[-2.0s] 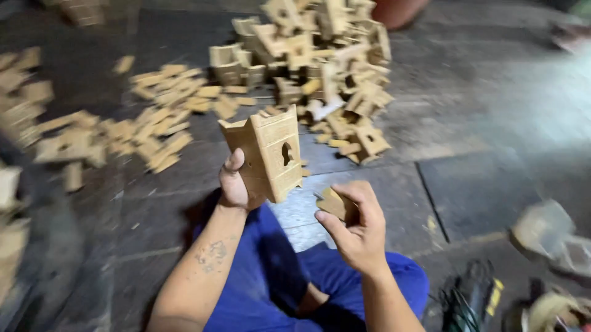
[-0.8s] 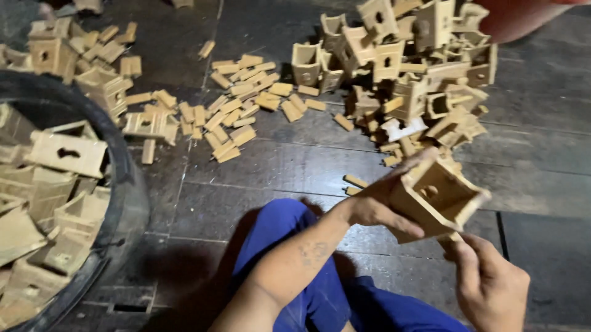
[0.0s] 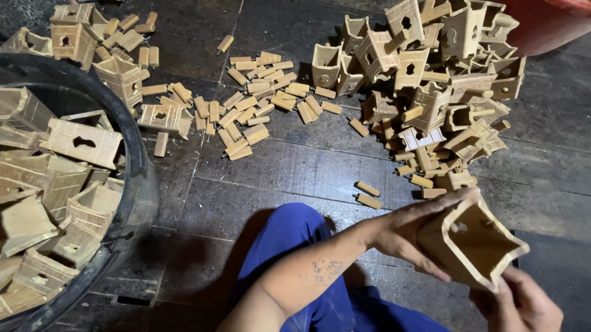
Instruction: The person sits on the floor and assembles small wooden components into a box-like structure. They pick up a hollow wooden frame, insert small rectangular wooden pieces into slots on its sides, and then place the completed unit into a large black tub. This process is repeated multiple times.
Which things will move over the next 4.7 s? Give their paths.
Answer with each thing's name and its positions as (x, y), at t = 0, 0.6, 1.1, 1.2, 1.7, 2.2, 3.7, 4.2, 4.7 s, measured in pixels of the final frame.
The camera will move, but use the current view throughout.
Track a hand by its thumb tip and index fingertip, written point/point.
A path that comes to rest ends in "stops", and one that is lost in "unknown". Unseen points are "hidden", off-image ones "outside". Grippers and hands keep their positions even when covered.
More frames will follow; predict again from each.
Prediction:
hollow wooden box frame: (471, 242) (471, 234) (469, 233) (467, 233) (467, 231) (473, 253) (458, 220) (454, 220) (445, 208)
wooden handle with screw: (492, 282) (508, 296) (507, 299) (506, 300) (515, 295) hidden (490, 270) (488, 264) (482, 250)
left hand: (438, 280)/(471, 192) (445, 277)/(458, 179) (445, 276)/(459, 184) (445, 274)/(457, 180) (444, 271)/(458, 174) (452, 287)/(468, 200) (437, 251)/(458, 172) (440, 239)/(465, 177) (431, 231)/(442, 154)
right hand: (487, 272)/(487, 263) (482, 276)/(495, 271) (477, 277)/(505, 274) (477, 273)/(503, 273) (474, 288)/(505, 272) (502, 278)/(490, 275) (474, 278)/(494, 267) (505, 261)/(512, 247) (482, 260)/(498, 249)

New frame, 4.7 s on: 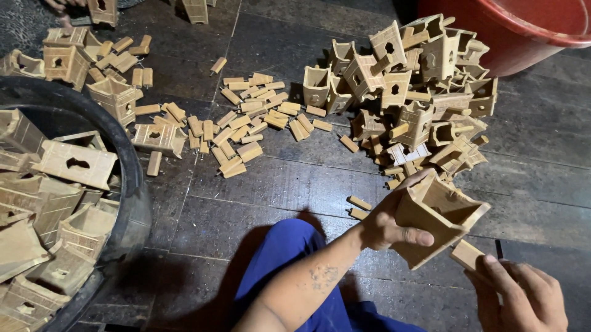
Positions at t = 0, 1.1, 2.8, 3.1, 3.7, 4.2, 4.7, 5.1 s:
wooden handle with screw: (474, 259) (468, 266) (480, 281) (473, 275) (479, 268) (481, 280) (477, 276) (470, 273)
left hand: (426, 243)/(431, 169) (430, 251)/(436, 177) (425, 237)/(437, 180) (413, 224)/(436, 197) (423, 247)/(427, 173) (420, 253)/(431, 176) (423, 251)/(429, 173) (427, 259)/(431, 179)
right hand: (474, 269)/(489, 258) (457, 268)/(480, 262) unknown

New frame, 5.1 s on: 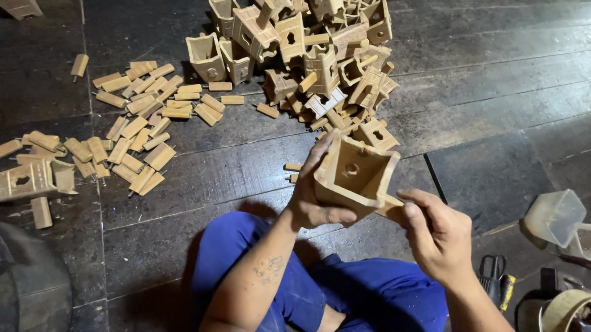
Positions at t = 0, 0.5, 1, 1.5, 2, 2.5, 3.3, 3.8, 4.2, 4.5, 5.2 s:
hollow wooden box frame: (356, 175) (356, 179) (355, 176) (356, 175) (364, 181) (362, 182) (359, 185) (363, 188) (365, 184) (372, 202) (366, 204)
wooden handle with screw: (394, 208) (398, 210) (406, 206) (391, 199) (394, 208) (391, 207) (401, 199) (414, 202) (412, 197) (429, 199) (425, 191)
left hand: (349, 215)/(331, 132) (348, 218)/(332, 132) (351, 210)/(331, 129) (358, 212)/(342, 126) (359, 208)/(350, 131) (371, 198)/(352, 135) (366, 168)/(352, 133) (369, 182)/(358, 151) (376, 206)/(352, 166) (366, 170)/(383, 174) (366, 159)/(380, 166)
right hand: (404, 211)/(403, 194) (414, 208)/(410, 189) (388, 222)/(416, 186) (395, 211)/(395, 198) (398, 214)/(398, 197) (395, 205)/(399, 181) (394, 197)/(401, 175) (394, 224)/(417, 178) (402, 190)/(406, 182) (451, 246)/(440, 191) (442, 211)/(429, 181)

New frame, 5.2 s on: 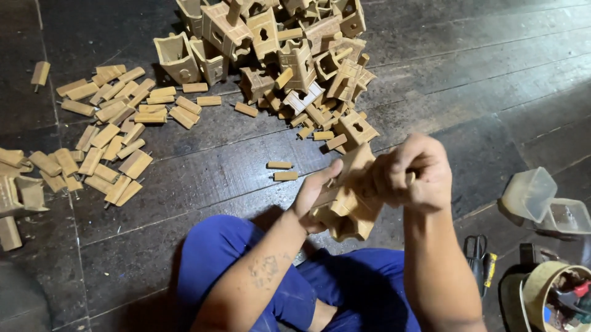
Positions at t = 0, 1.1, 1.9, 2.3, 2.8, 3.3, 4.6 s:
hollow wooden box frame: (349, 196) (350, 188) (354, 192) (350, 183) (343, 178) (338, 178) (357, 188)
wooden handle with screw: (402, 179) (395, 166) (400, 182) (379, 184) (371, 181) (389, 189) (405, 206)
left hand: (346, 151)/(361, 156) (347, 138)/(364, 152) (351, 144)/(374, 162) (347, 171)/(333, 146) (342, 171)/(330, 144) (346, 190)/(326, 162) (372, 231)/(340, 192)
right hand: (419, 198)/(406, 168) (421, 163)/(391, 135) (404, 208)/(397, 174) (439, 161)/(442, 175) (413, 161)/(426, 164) (446, 173)/(422, 178) (483, 190)/(461, 199)

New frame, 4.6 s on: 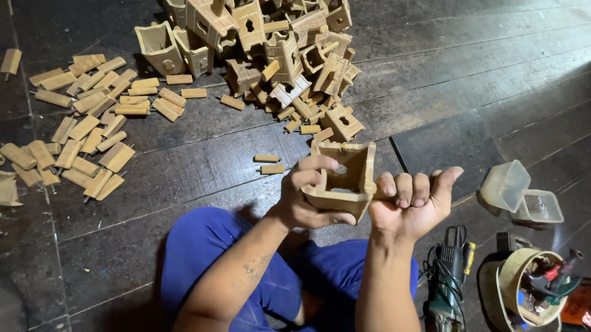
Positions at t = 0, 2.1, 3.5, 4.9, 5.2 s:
hollow wooden box frame: (342, 181) (321, 140) stops
wooden handle with screw: (386, 191) (324, 166) hidden hidden hidden
hollow wooden box frame: hidden outside (332, 177) (331, 181) (343, 182)
wooden handle with screw: (272, 170) (266, 169) (382, 224) (365, 210) (371, 218)
left hand: (355, 216)/(323, 178) outside (318, 164)/(324, 137) (318, 224)/(308, 133) (330, 229)/(322, 152)
right hand: (458, 174)/(438, 183) (269, 183)/(269, 166) (366, 225)/(378, 207) (370, 206)/(365, 189) (377, 211)/(371, 208)

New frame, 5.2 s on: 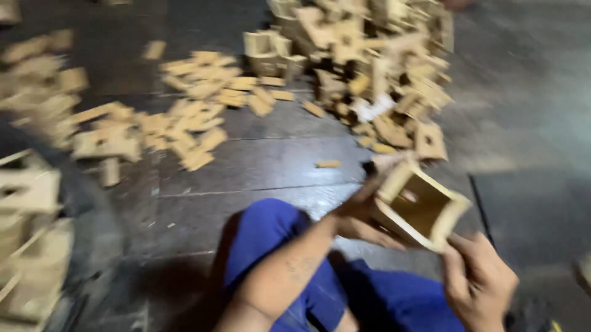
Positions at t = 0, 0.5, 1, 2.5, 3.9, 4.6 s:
hollow wooden box frame: (418, 206) (411, 202) (414, 202) (410, 204) (409, 200) (407, 195)
wooden handle with screw: (449, 247) (455, 242) (455, 236) (447, 241) (444, 234) (439, 228)
left hand: (395, 249)/(401, 172) (394, 242)/(398, 151) (399, 244)/(400, 154) (392, 246)/(396, 156) (396, 237)/(399, 152) (393, 229)/(396, 149)
right hand: (450, 244)/(443, 239) (424, 244)/(446, 222) (436, 247)/(451, 215) (456, 229)/(440, 222) (425, 236)/(423, 223) (447, 233)/(451, 222)

